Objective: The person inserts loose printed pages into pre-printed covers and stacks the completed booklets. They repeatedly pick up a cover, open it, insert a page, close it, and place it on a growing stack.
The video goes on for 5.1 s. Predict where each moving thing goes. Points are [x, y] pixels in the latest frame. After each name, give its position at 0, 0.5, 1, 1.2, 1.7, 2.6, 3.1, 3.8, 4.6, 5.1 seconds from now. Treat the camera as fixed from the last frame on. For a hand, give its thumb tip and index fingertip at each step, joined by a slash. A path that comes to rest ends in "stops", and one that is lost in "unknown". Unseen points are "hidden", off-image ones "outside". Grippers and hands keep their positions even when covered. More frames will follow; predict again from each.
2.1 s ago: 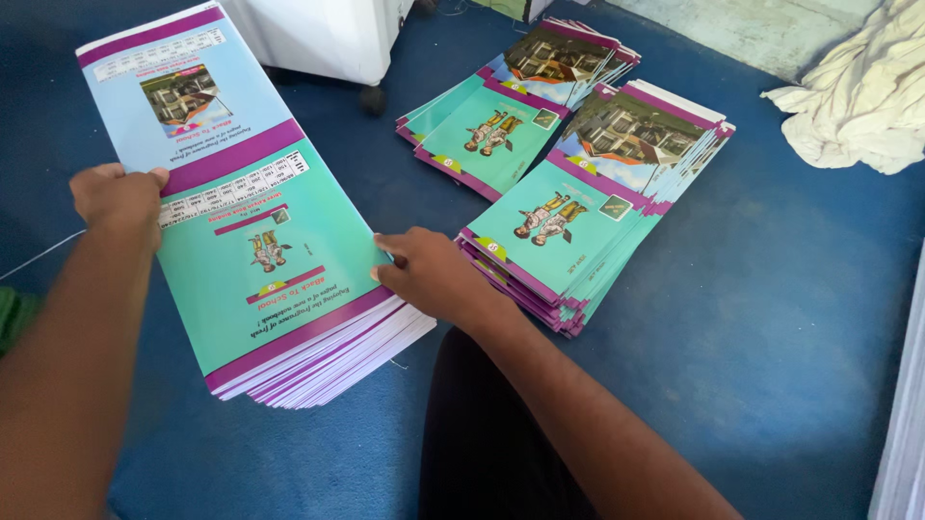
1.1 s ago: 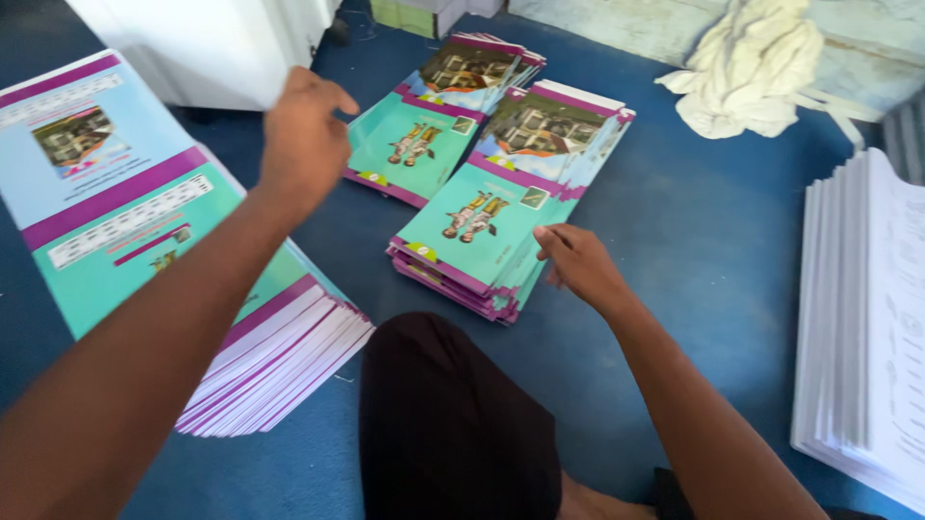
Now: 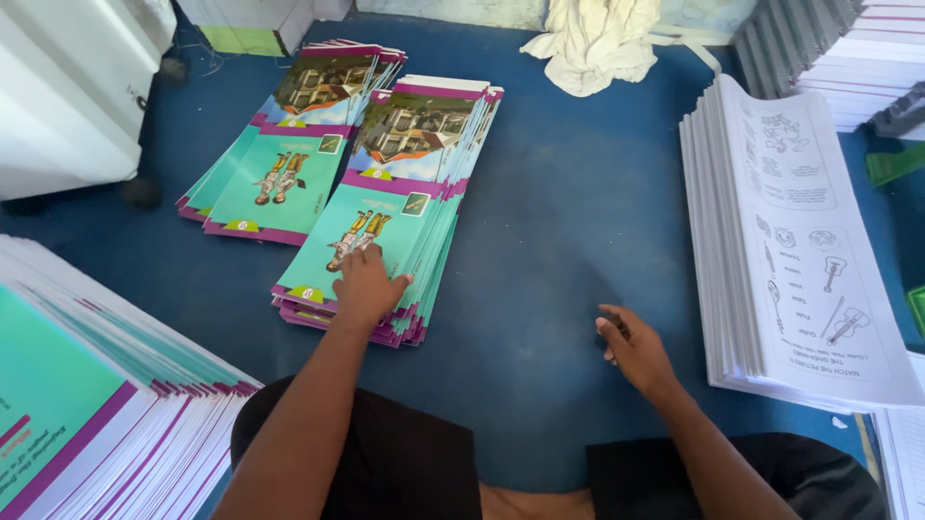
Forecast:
teal and blue folded printed cover: [390, 186] [396, 188] [409, 184] [423, 185] [500, 159] [547, 206] [561, 229] [577, 230] [583, 219] [583, 221]
left hand: [409, 281]/[372, 247] [425, 303]/[390, 254] [429, 280]/[421, 243] [446, 272]/[440, 244] [494, 250]/[488, 216] [507, 251]/[510, 240] [517, 305]/[515, 291] [518, 328]/[519, 303] [598, 361]/[580, 315] [582, 323]/[584, 305]
right hand: [600, 322]/[599, 309] [596, 326]/[601, 312] [597, 326]/[603, 313] [597, 326]/[603, 313] [597, 327]/[602, 313] [637, 302]/[602, 315] [621, 326]/[622, 310] [632, 329]/[643, 310] [667, 298]/[627, 286] [611, 319]/[605, 297]

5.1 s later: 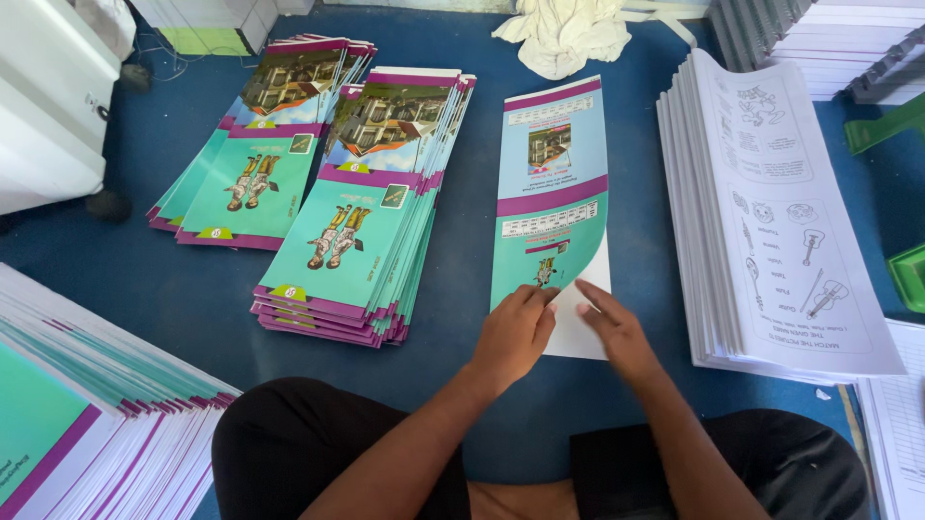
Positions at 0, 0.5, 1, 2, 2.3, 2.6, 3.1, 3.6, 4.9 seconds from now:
teal and blue folded printed cover: [554, 205] [549, 204] [527, 216] [516, 223] stops
left hand: [552, 308]/[555, 291] [511, 285]/[506, 230] [462, 271]/[446, 221] [412, 295]/[399, 259] [416, 292]/[401, 266] [414, 293]/[397, 256] [419, 288]/[399, 249] [419, 280]/[396, 235] [435, 271]/[416, 219]
right hand: [583, 303]/[578, 281] [545, 335]/[561, 302] [547, 334]/[561, 301] [576, 331]/[598, 301] [575, 329]/[598, 302] [579, 323]/[597, 298] [656, 259]/[671, 242] [720, 255]/[744, 243] [739, 266]/[823, 282]

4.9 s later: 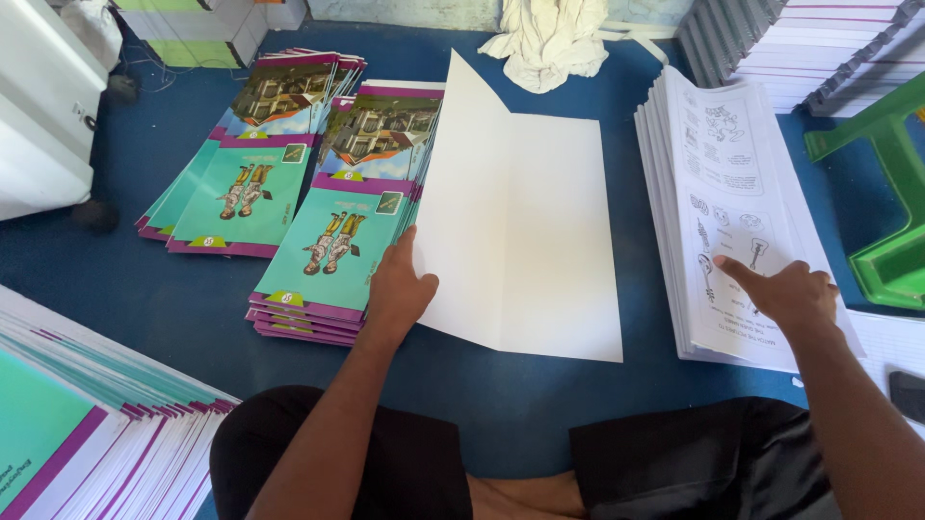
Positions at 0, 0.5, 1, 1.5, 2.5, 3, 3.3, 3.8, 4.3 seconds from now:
teal and blue folded printed cover: [507, 227] [509, 225] [509, 226] [508, 225] [506, 227] [485, 217] [474, 218] [477, 219] [507, 207]
folded white printed pages: [744, 217] [718, 215] [706, 213] [707, 212] [668, 198] [578, 208] [558, 212] [553, 213] [560, 216]
left hand: [427, 278]/[408, 227] [428, 277]/[409, 226] [429, 277]/[409, 226] [428, 278]/[408, 227] [435, 268]/[441, 251] [437, 269]/[440, 254] [443, 271]/[448, 254] [453, 269]/[456, 253] [489, 277]/[501, 288]
right hand: [716, 268]/[794, 282] [713, 277]/[765, 288] [704, 277]/[766, 292] [729, 272]/[758, 291] [703, 251]/[702, 240] [612, 252]/[613, 241] [594, 255]/[596, 243] [588, 258]/[592, 246] [587, 263]/[591, 252]

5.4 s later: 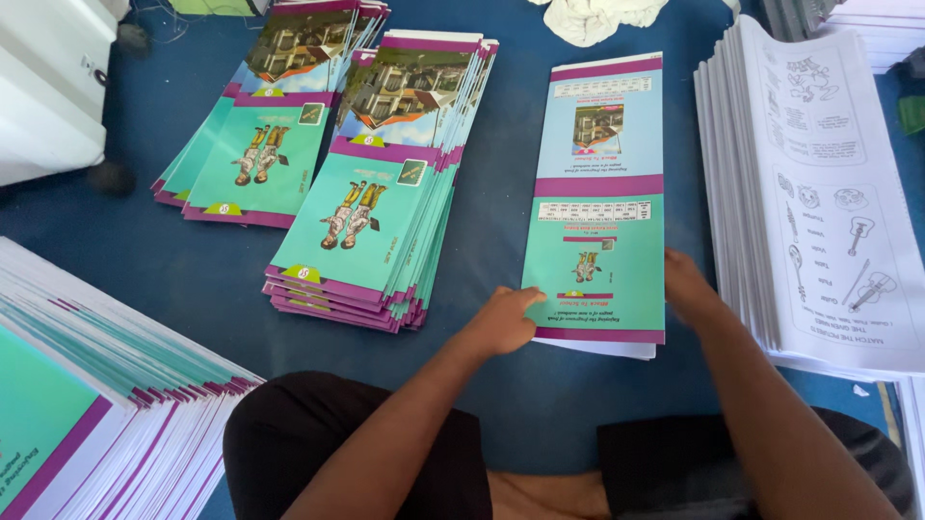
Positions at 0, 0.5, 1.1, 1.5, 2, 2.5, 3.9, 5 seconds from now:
teal and blue folded printed cover: [598, 189] [596, 197] [593, 199] [587, 198] [593, 201] [600, 184] [691, 75] [675, 81]
left hand: [524, 324]/[543, 294] [534, 320]/[540, 295] [537, 296]/[529, 273] [532, 287]/[529, 252] [529, 290]/[524, 254] [523, 268]/[528, 257] [581, 127]/[587, 107] [593, 145]/[595, 129]
right hand: [641, 253]/[632, 252] [640, 289]/[651, 272] [637, 293]/[650, 276] [637, 281]/[647, 273] [632, 250]/[625, 254] [646, 243]/[644, 219] [738, 119]/[733, 96] [721, 135]/[727, 98]

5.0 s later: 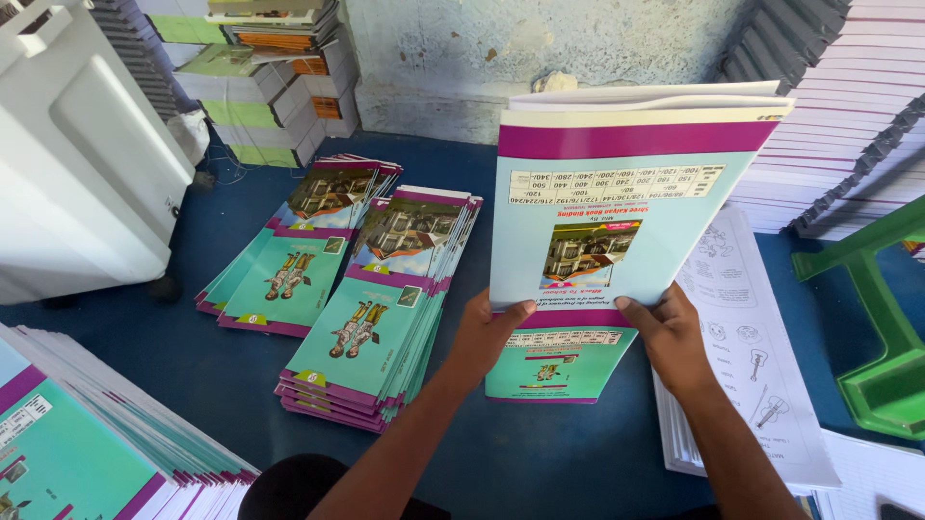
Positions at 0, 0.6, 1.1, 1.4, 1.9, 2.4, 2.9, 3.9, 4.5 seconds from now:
teal and blue folded printed cover: [585, 267] [583, 277] [584, 278] [564, 268] [495, 255] [372, 248] [207, 283] outside outside
left hand: [532, 307]/[535, 293] [537, 312]/[539, 303] [532, 314]/[535, 302] [523, 299]/[526, 286] [453, 256]/[450, 245] [322, 242]/[320, 232] [124, 280]/[125, 271] outside outside
right hand: [619, 304]/[624, 278] [616, 310]/[621, 285] [615, 307]/[621, 283] [600, 320]/[603, 296] [579, 388]/[571, 364] [483, 378]/[473, 344] [325, 407]/[309, 368] [32, 506]/[40, 476] outside/[38, 477]

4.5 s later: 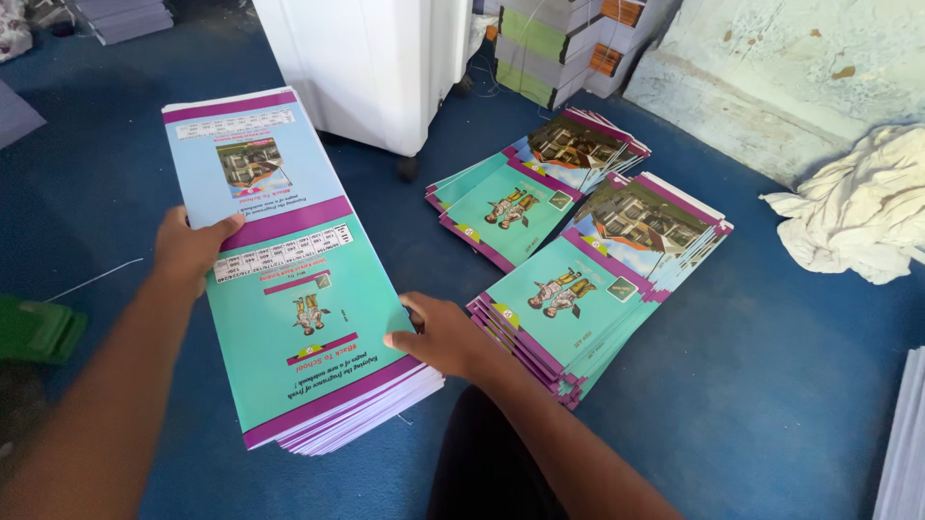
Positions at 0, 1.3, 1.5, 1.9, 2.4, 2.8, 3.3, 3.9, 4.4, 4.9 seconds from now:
teal and blue folded printed cover: [604, 260] [604, 260] [604, 260] [604, 260] [604, 260] [604, 260] [604, 260] [613, 275] [619, 280] [656, 285]
left hand: [239, 219]/[208, 212] [267, 213]/[210, 159] [365, 186]/[330, 131] [526, 210]/[519, 160] [639, 325]/[639, 284] [615, 381]/[614, 340] [602, 385]/[599, 342] [605, 384]/[609, 359] [627, 396]/[630, 370] [671, 411]/[687, 373]
right hand: [388, 340]/[394, 309] [460, 294]/[474, 270] [560, 287]/[563, 272] [672, 330]/[671, 316] [745, 408]/[754, 396] [732, 453]/[754, 443] [727, 473]/[745, 456] [731, 490]/[750, 469] [731, 508]/[753, 479] outside/[761, 491]

